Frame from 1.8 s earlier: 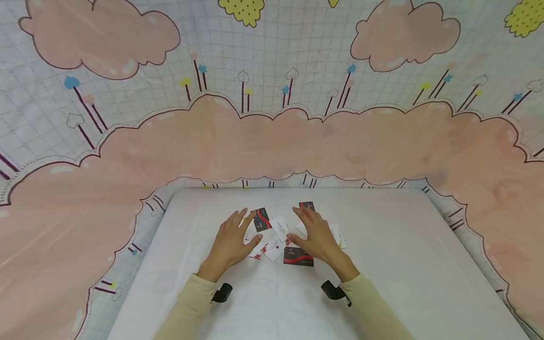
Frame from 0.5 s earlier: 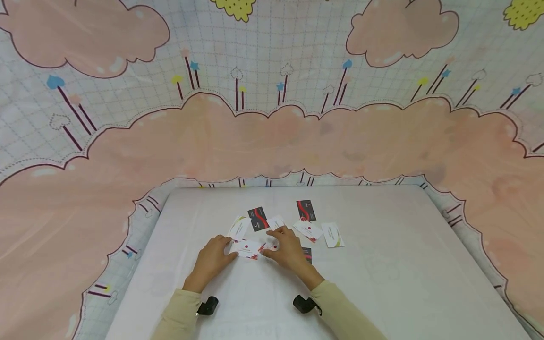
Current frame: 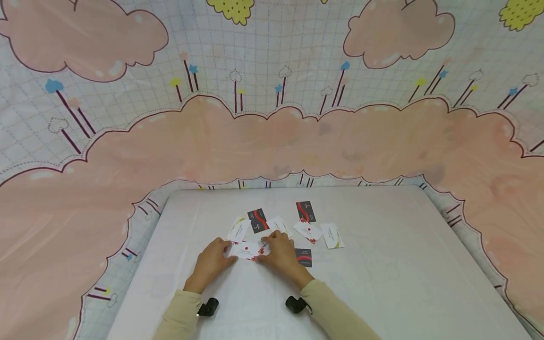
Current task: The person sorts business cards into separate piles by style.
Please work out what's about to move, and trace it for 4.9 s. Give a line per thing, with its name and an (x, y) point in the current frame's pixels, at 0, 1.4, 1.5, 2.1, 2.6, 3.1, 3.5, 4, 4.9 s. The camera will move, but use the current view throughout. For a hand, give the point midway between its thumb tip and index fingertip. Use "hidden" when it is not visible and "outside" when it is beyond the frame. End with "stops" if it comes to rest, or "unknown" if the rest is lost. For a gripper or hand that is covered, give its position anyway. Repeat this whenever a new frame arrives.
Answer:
white business card with red floral corners: (246, 250) (245, 256) (245, 256) (237, 255) (231, 257) (233, 269) (235, 272) (236, 272) (228, 276)
left hand: (228, 252) (229, 255) (229, 255) (223, 256) (219, 258) (222, 269) (224, 271) (225, 271) (238, 257)
right hand: (254, 250) (250, 255) (249, 255) (244, 254) (242, 256) (246, 267) (247, 271) (249, 272) (265, 249)

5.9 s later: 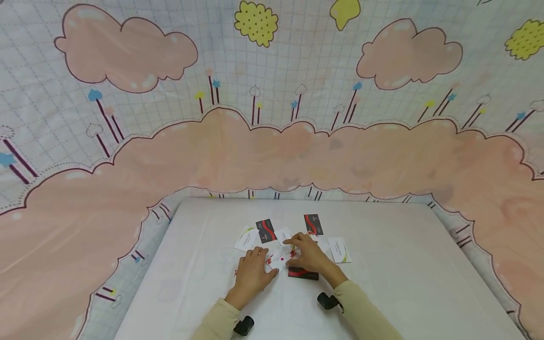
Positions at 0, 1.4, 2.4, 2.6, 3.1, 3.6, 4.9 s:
white business card with red floral corners: (280, 258) (280, 259) (277, 261) (277, 260) (276, 260) (272, 261) (255, 271)
left hand: (267, 261) (267, 264) (262, 266) (262, 266) (260, 264) (255, 263) (238, 273)
right hand: (279, 253) (279, 256) (276, 259) (276, 260) (279, 260) (278, 261) (262, 273)

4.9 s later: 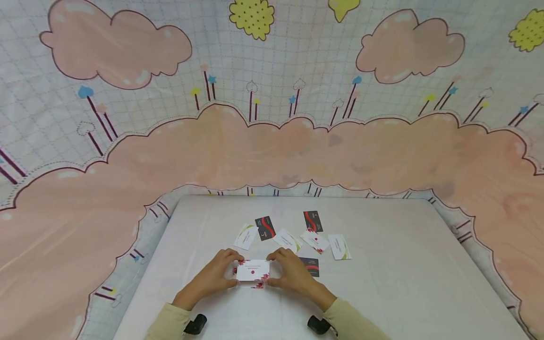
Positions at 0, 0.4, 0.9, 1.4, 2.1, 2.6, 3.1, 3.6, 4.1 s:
white business card with red floral corners: (253, 270) (251, 276) (249, 278) (249, 277) (240, 280) stops
left hand: (236, 271) (232, 276) (231, 278) (231, 278) (231, 267) (242, 256) (258, 245) (273, 234) (287, 231)
right hand: (261, 271) (258, 277) (256, 278) (256, 278) (260, 273) (277, 259) (298, 248) (316, 242) (321, 245)

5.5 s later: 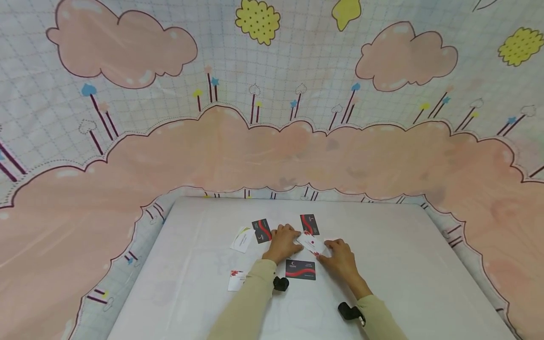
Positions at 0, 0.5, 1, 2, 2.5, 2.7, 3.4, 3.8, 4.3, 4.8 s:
white business card with red floral corners: (312, 245) (314, 245) (313, 246) (307, 248) (302, 245) (300, 244) (287, 249) (275, 255) (263, 267) (255, 273)
left hand: (296, 240) (299, 243) (299, 241) (292, 243) (287, 242) (283, 242) (268, 248) (255, 254) (242, 267) (233, 272)
right hand: (317, 250) (316, 251) (314, 251) (307, 251) (305, 247) (302, 246) (291, 253) (280, 258) (267, 271) (259, 276)

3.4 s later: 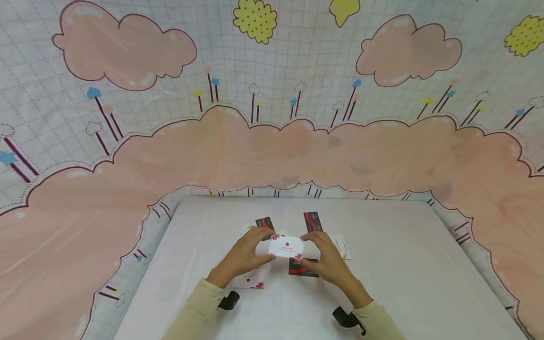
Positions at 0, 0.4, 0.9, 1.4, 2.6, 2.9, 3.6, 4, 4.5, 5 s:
white business card with red floral corners: (286, 246) (274, 249) (264, 261) (256, 268) (251, 273) (250, 274) (241, 270) stops
left hand: (270, 245) (257, 252) (245, 264) (236, 269) (232, 276) (231, 275) (231, 271) (240, 262) (268, 254) (282, 257)
right hand: (293, 250) (282, 256) (270, 268) (261, 273) (256, 279) (257, 278) (271, 268) (292, 261) (309, 256) (312, 262)

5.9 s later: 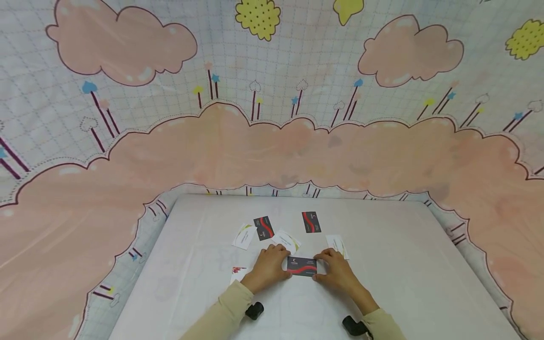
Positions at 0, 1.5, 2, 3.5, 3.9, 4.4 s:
black business card with red wave: (302, 266) (300, 265) (290, 270) (286, 274) stops
left hand: (284, 264) (282, 264) (272, 269) (267, 270) (260, 253) (248, 229)
right hand: (308, 268) (306, 269) (297, 272) (296, 271) (300, 256) (289, 237)

